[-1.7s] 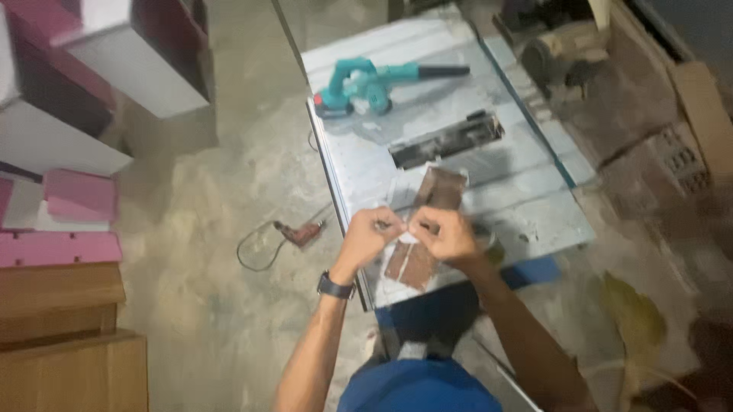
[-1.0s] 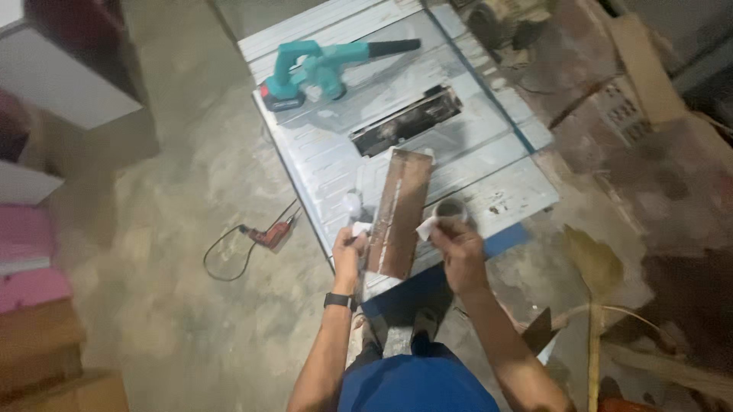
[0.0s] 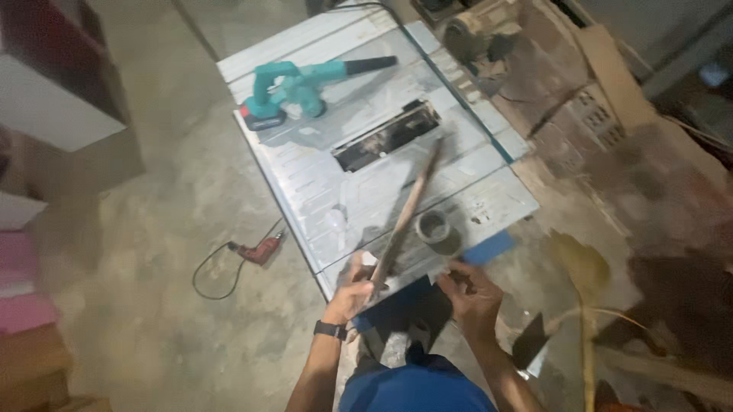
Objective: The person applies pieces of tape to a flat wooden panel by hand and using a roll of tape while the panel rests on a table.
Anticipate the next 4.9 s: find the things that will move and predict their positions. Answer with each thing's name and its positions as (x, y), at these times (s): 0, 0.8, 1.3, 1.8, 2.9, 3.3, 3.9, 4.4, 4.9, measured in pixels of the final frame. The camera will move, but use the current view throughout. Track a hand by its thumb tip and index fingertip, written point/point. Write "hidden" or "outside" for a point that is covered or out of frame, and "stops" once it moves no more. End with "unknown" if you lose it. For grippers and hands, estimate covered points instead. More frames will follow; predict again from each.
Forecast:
brown slotted wooden panel: (405, 220) (390, 241) (389, 235) (396, 239) (384, 271) (390, 273) (392, 268) (383, 284) (374, 286)
small piece of white tape: (438, 276) (358, 248) (357, 245) (358, 245) (358, 253) (367, 256) (361, 258) stops
left hand: (373, 288)/(366, 256) (344, 320)/(364, 307) (328, 324)/(352, 312) (337, 316)/(363, 305) (333, 312)/(338, 328) (333, 313)/(365, 301) (335, 313)/(351, 317) (330, 341)/(331, 300) (326, 318)/(373, 298)
right hand: (442, 282)/(447, 269) (366, 247)/(367, 246) (356, 248)/(358, 242) (358, 248)/(363, 248) (366, 257)/(360, 255) (372, 254)/(370, 257) (389, 246)/(359, 255) (381, 264)/(326, 241) (383, 253)/(322, 229)

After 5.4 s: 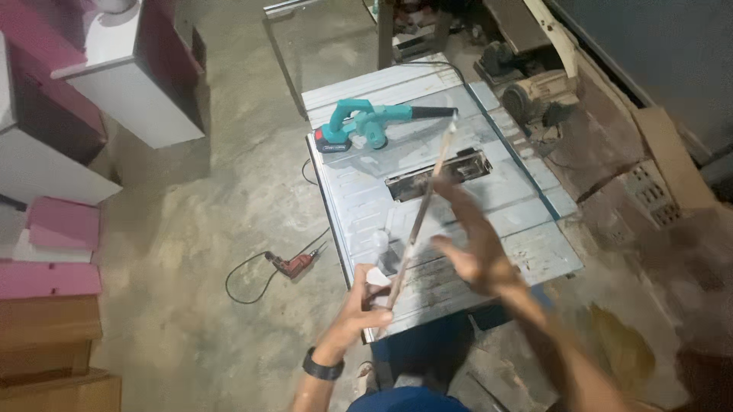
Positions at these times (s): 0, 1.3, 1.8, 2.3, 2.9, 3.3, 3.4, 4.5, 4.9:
brown slotted wooden panel: (419, 223) (400, 203) (413, 207) (417, 224) (408, 237) (435, 220) (426, 223) (404, 221) (401, 227)
small piece of white tape: (377, 277) (344, 248) (347, 262) (387, 261) (385, 261) (343, 258) (385, 260) (365, 262) (365, 266)
left hand: (393, 319)/(381, 275) (337, 258)/(345, 258) (341, 258)/(343, 273) (379, 287)/(389, 273) (375, 290)/(391, 273) (351, 272)/(346, 248) (364, 264)/(371, 260) (370, 272)/(369, 265) (368, 274)/(369, 265)
right hand: (430, 252)/(428, 208) (435, 271)/(416, 250) (437, 285)/(421, 269) (444, 330)/(413, 315) (429, 358)/(373, 309) (443, 311)/(409, 252) (438, 315)/(417, 273) (434, 312)/(417, 276) (428, 315)/(411, 276)

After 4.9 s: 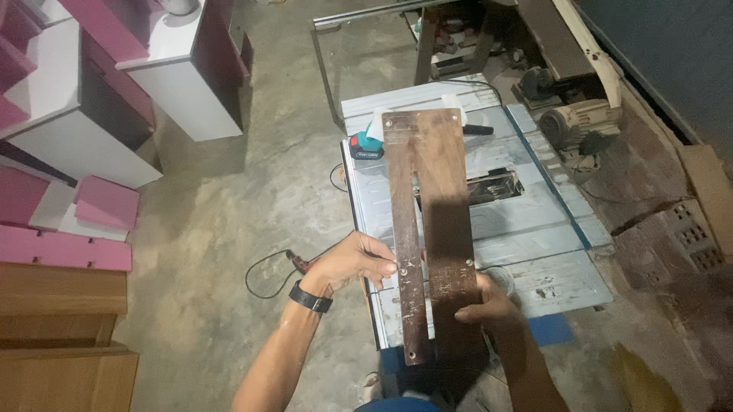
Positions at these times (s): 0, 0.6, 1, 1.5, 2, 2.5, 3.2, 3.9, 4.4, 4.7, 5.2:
brown slotted wooden panel: (433, 233) (441, 231) (458, 218) (462, 223) (460, 226) (455, 228) (457, 227) (459, 228) (453, 217) (455, 218) (470, 226)
small piece of white tape: (394, 268) (395, 244) (404, 236) (404, 245) (401, 246) hidden hidden hidden hidden hidden hidden
left hand: (397, 276)/(397, 267) (392, 245)/(388, 245) (405, 248)/(397, 254) (409, 262)/(402, 252) (403, 261)/(399, 254) (402, 257)/(391, 253) (411, 259)/(406, 260) (421, 264)/(418, 247) (412, 255)/(408, 244) (413, 256)/(409, 248) (415, 295)/(411, 284)
right hand: (452, 322)/(439, 283) (450, 316)/(440, 285) (451, 310)/(445, 281) (452, 313)/(446, 283) (448, 313)/(447, 284) (436, 314)/(444, 287) (435, 303)/(445, 285) (437, 298)/(450, 281) (442, 286)/(449, 262) (437, 292)/(447, 269) (434, 291)/(444, 269)

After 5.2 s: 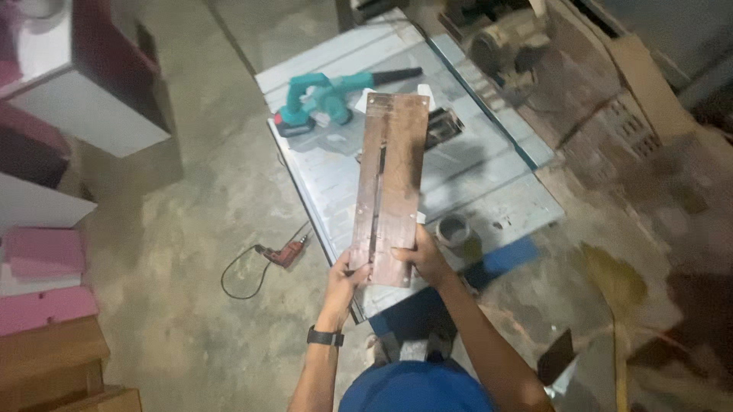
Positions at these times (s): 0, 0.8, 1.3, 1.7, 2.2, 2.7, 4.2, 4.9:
brown slotted wooden panel: (391, 192) (414, 239) (406, 230) (405, 234) (405, 234) (405, 234) (405, 234) (381, 230)
roll of white tape: (452, 230) (472, 226) (472, 252) (440, 246) (415, 252) (412, 249) (453, 233) (453, 232)
small piece of white tape: hidden hidden hidden hidden hidden hidden (354, 227) (346, 290)
left hand: (371, 268)/(365, 257) (391, 302)/(390, 289) (381, 285)/(376, 282) (384, 262)/(376, 252) (401, 253)/(400, 256) (395, 255)/(397, 255) (351, 232)/(350, 227) (354, 302)/(347, 286)
right hand: (387, 259)/(394, 233) (466, 241)/(465, 240) (476, 278)/(472, 275) (449, 271)/(444, 271) (425, 273)/(424, 270) (417, 262)/(420, 268) (447, 244)/(447, 248) (392, 288)/(421, 292)

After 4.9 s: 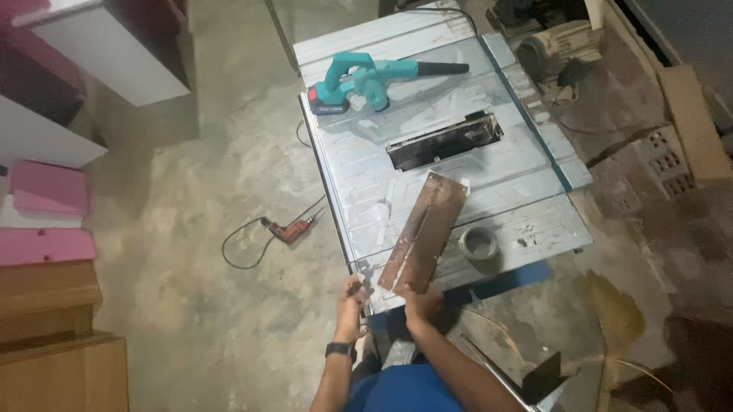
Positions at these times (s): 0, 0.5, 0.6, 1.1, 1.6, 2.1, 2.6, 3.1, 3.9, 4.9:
brown slotted wooden panel: (425, 233) (411, 224) (423, 217) (445, 164) (434, 178) (440, 172) (459, 237) (373, 292) (410, 364) (348, 309)
small piece of white tape: (360, 280) (358, 263) (355, 252) (367, 229) (374, 241) (379, 227) (376, 230) hidden hidden (407, 118)
left hand: (367, 295)/(361, 277) (361, 270)/(359, 260) (353, 256)/(355, 253) (360, 235)/(366, 231) (370, 248)/(370, 244) (375, 251)/(381, 227) (377, 237)/(382, 238) (442, 271)/(480, 205) (409, 215)/(389, 151) (379, 175)/(374, 152)
right hand: (406, 286)/(434, 294) (422, 269)/(418, 272) (425, 266)/(422, 264) (442, 242)/(434, 244) (434, 249)/(427, 235) (436, 253)/(429, 239) (463, 266)/(457, 254) (425, 285)/(419, 296) (455, 180)/(450, 141) (416, 126)/(402, 98)

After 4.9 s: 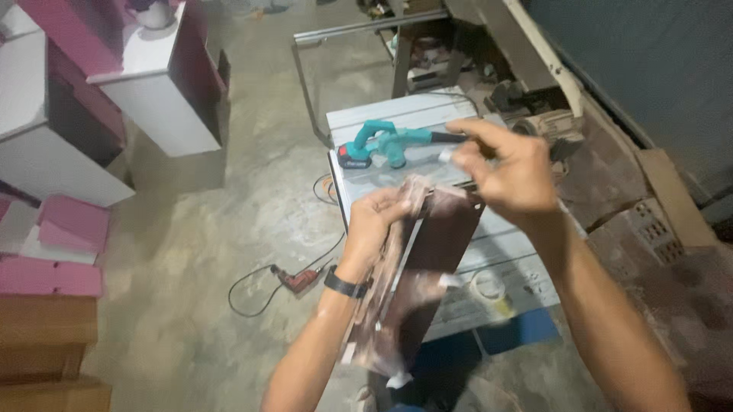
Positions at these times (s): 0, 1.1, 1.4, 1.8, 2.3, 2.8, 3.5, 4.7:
brown slotted wooden panel: (410, 277) (425, 271) (428, 280) (433, 283) (434, 286) (429, 287) (437, 246) (446, 290)
small piece of white tape: (447, 156) (435, 194) (435, 199) (438, 201) (435, 194) (434, 205) (460, 154) (462, 225)
left hand: (412, 208)/(407, 191) (436, 210)/(429, 198) (435, 208)/(433, 202) (440, 211)/(440, 214) (432, 207)/(434, 210) (423, 201)/(423, 210) (420, 165)/(420, 198) (432, 261)/(431, 272)
right hand: (452, 161)/(444, 141) (433, 190)/(443, 192) (444, 193)/(445, 196) (439, 199)/(447, 202) (442, 208)/(439, 202) (445, 222)/(458, 225) (469, 190)/(466, 181) (491, 315)/(487, 302)

